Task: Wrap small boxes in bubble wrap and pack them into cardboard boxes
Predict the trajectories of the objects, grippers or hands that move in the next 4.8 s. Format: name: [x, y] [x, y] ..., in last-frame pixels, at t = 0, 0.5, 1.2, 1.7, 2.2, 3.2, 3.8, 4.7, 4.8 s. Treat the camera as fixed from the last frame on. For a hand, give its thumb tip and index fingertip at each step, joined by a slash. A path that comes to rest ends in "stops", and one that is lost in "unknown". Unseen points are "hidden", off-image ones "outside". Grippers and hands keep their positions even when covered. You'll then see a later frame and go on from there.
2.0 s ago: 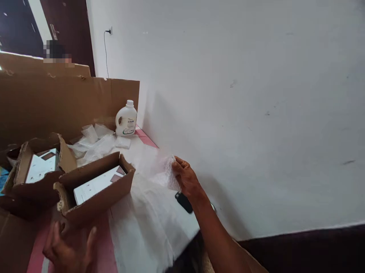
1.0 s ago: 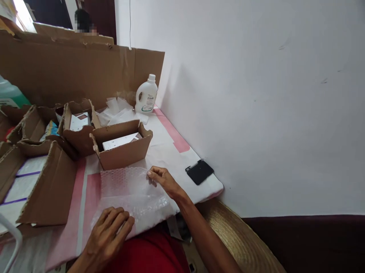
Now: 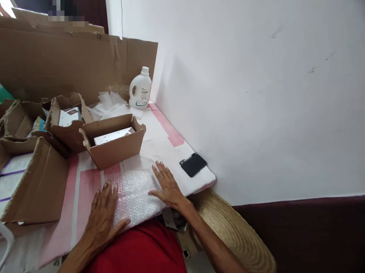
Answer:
bubble wrap sheet: [133, 196] [130, 211] [129, 196] [128, 196] [128, 193] [133, 193] [140, 194] [141, 191] [141, 191]
left hand: [124, 214]/[117, 188] [94, 236]/[113, 219] [108, 208]/[106, 205] [108, 207]/[109, 190] [110, 209]/[120, 202] [123, 193]/[117, 197] [128, 194]/[125, 189] [135, 197]/[127, 192] [140, 196]/[131, 192]
right hand: [147, 191]/[151, 166] [158, 211]/[150, 198] [153, 194]/[154, 197] [152, 193]/[154, 195] [129, 212]/[126, 207] [125, 215]/[123, 209] [136, 214]/[130, 206] [133, 213]/[136, 204] [138, 209]/[138, 203]

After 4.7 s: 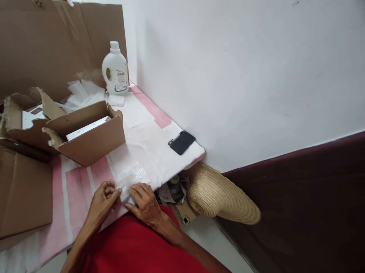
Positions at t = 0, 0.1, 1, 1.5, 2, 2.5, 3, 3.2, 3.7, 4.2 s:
bubble wrap sheet: [130, 180] [130, 180] [141, 173] [143, 186] [95, 130] [71, 119] [77, 124] [81, 128] [74, 124] [74, 124]
cardboard box holding a white carton: [88, 134] [88, 134] [88, 134] [88, 134] [88, 134] [88, 134] [88, 134] [88, 134] [88, 134] [92, 143]
left hand: [123, 187]/[116, 184] [126, 186]/[119, 183] [142, 188]/[146, 174] [137, 194]/[145, 172] [92, 141]/[99, 132] [73, 129]/[81, 129] [76, 127]/[85, 139] [77, 125]/[85, 129] [64, 161]/[43, 156] [77, 163]/[71, 159]
right hand: [124, 203]/[126, 193] [128, 198]/[128, 192] [144, 186]/[147, 170] [143, 195]/[143, 175] [115, 131]/[103, 129] [87, 120]/[81, 125] [90, 132]/[78, 130] [95, 133]/[81, 130] [125, 114]/[117, 118] [125, 146]/[127, 137]

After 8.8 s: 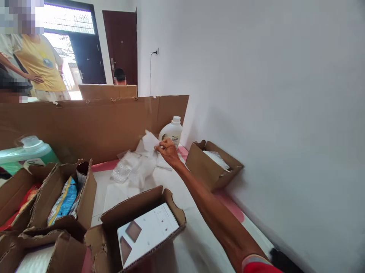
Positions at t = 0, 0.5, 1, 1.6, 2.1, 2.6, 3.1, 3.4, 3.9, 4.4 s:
bubble wrap sheet: [151, 146] [246, 242] outside outside outside outside outside outside outside outside
right hand: [155, 145]/[156, 149] [262, 234]/[245, 215] outside outside outside outside outside outside outside outside

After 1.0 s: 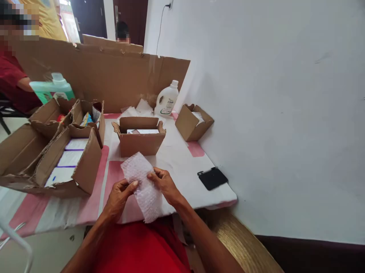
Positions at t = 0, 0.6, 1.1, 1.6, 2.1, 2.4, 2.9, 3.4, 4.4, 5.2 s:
bubble wrap sheet: [143, 186] [132, 197] [146, 194] [144, 193] [145, 194] [146, 201] [144, 194] [143, 189] stops
left hand: [138, 182]/[141, 183] [130, 184]/[123, 193] [129, 218]/[119, 236] [134, 188]/[137, 174] [130, 216]/[137, 191] [120, 217]/[132, 203] [121, 209]/[127, 204] [129, 198]/[125, 201] [137, 208]/[145, 199] [127, 188]/[127, 184]
right hand: [148, 173]/[147, 177] [141, 192]/[140, 194] [150, 166]/[152, 167] [127, 196]/[136, 173] [164, 221]/[162, 190] [170, 213]/[163, 199] [167, 191]/[170, 197] [166, 189]/[169, 195] [147, 206]/[149, 190] [146, 207]/[144, 200]

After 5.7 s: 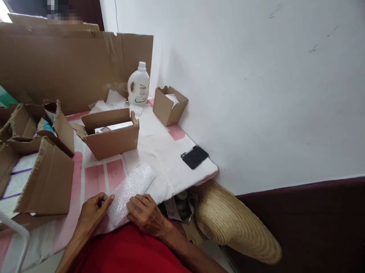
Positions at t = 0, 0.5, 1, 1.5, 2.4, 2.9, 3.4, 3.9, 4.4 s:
bubble wrap sheet: [128, 195] [128, 196] [128, 198] [130, 196] [135, 185] [138, 192] [142, 188] [137, 190] [133, 157]
left hand: [114, 196]/[105, 208] [114, 200]/[103, 213] [113, 205]/[102, 218] [113, 203]/[102, 217] [127, 207]/[133, 195] [128, 194]/[134, 189] [141, 198]/[141, 180] [138, 202]/[137, 181] [120, 164]/[125, 151]
right hand: [128, 214]/[125, 206] [132, 198]/[137, 174] [132, 200]/[136, 175] [126, 221]/[126, 209] [140, 201]/[140, 192] [142, 200]/[140, 196] [148, 184]/[147, 178] [135, 201]/[138, 179] [141, 157]/[135, 157]

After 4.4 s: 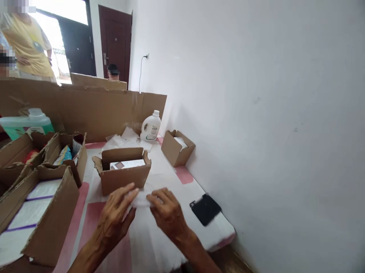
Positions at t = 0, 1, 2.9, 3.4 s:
bubble wrap sheet: [142, 199] [123, 168] [199, 159] [199, 159]
cardboard box holding a white carton: [124, 171] [124, 171] [206, 169] [202, 164]
left hand: [131, 206]/[138, 193] [110, 173]/[100, 159] [184, 164]/[185, 156] [183, 165]/[180, 155]
right hand: [152, 202]/[146, 200] [126, 164]/[125, 164] unknown

